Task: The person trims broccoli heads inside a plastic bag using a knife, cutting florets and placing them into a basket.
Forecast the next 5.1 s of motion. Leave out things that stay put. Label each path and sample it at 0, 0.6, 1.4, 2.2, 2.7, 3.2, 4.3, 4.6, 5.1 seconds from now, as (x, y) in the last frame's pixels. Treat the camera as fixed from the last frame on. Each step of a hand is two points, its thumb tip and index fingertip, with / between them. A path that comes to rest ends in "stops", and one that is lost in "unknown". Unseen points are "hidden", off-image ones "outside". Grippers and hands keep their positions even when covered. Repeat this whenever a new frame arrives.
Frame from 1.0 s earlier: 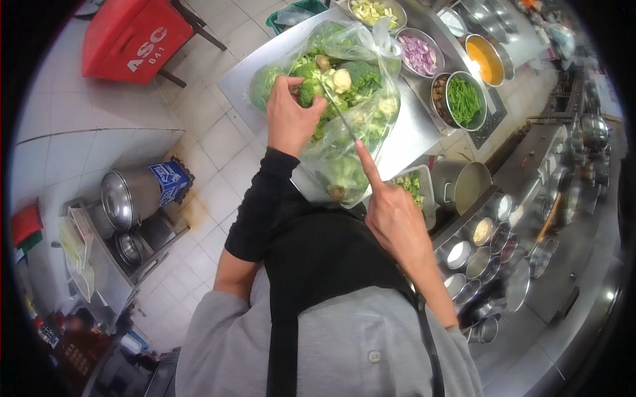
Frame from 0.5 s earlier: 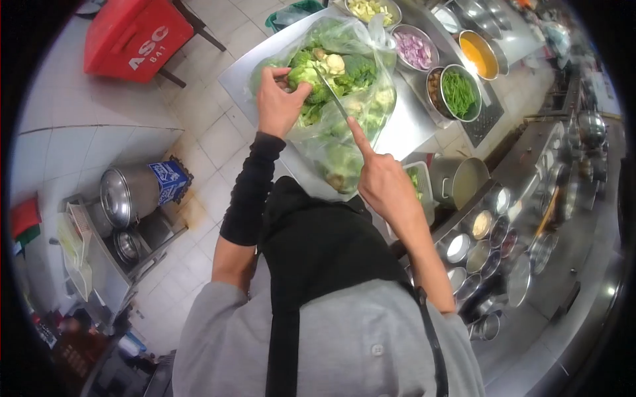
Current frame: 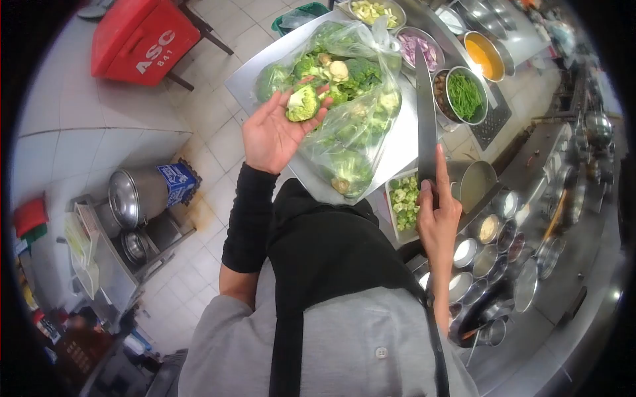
long kitchen knife: (426, 124) (368, 134) (356, 143) (349, 138) (357, 129) (376, 133) (355, 150) (355, 145) (468, 137)
large broccoli floret: (303, 103) (312, 97) (303, 99) (299, 98) (302, 93) (290, 91) (297, 100) (291, 99) (386, 156)
left hand: (289, 95)/(308, 78) (292, 100)/(299, 82) (295, 96)/(306, 81) (294, 97)/(300, 85) (304, 99)/(298, 81) (298, 100)/(281, 81) (305, 106)/(293, 93) (294, 109)/(283, 94) (383, 152)/(388, 145)
right hand: (425, 187)/(437, 146) (397, 204)/(387, 167) (398, 203)/(385, 169) (383, 189)/(375, 153) (392, 189)/(380, 152) (404, 193)/(399, 157) (391, 215)/(375, 171) (389, 198)/(379, 154) (458, 192)/(478, 164)

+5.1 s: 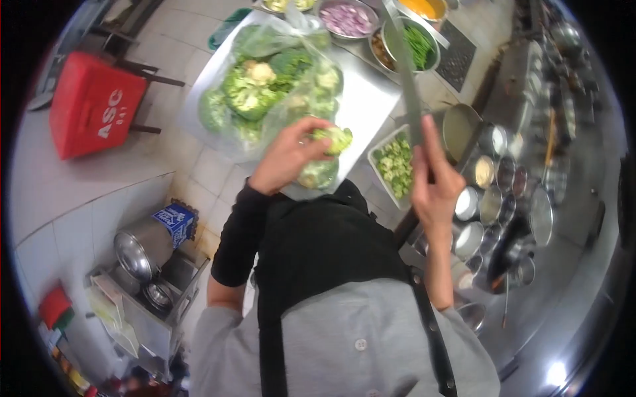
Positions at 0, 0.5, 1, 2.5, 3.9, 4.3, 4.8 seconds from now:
long kitchen knife: (409, 89) (423, 86) (296, 119) (421, 44) (291, 124) (283, 130) (278, 124)
broccoli floret: hidden hidden (228, 87) (336, 146) hidden hidden hidden
small broccoli floret: hidden hidden hidden hidden hidden (222, 93) (211, 105)
left hand: (326, 138)/(332, 127) (383, 169)/(389, 141) (236, 86)/(225, 79) (326, 148)/(335, 129) (239, 97)/(223, 75) (233, 97)/(218, 83) (202, 103)/(207, 86)
right hand: (420, 152)/(429, 115) (432, 156)/(439, 123) (335, 168)/(320, 124) (422, 118)/(436, 76) (331, 169)/(312, 129) (326, 171)/(303, 131) (324, 166)/(298, 123)

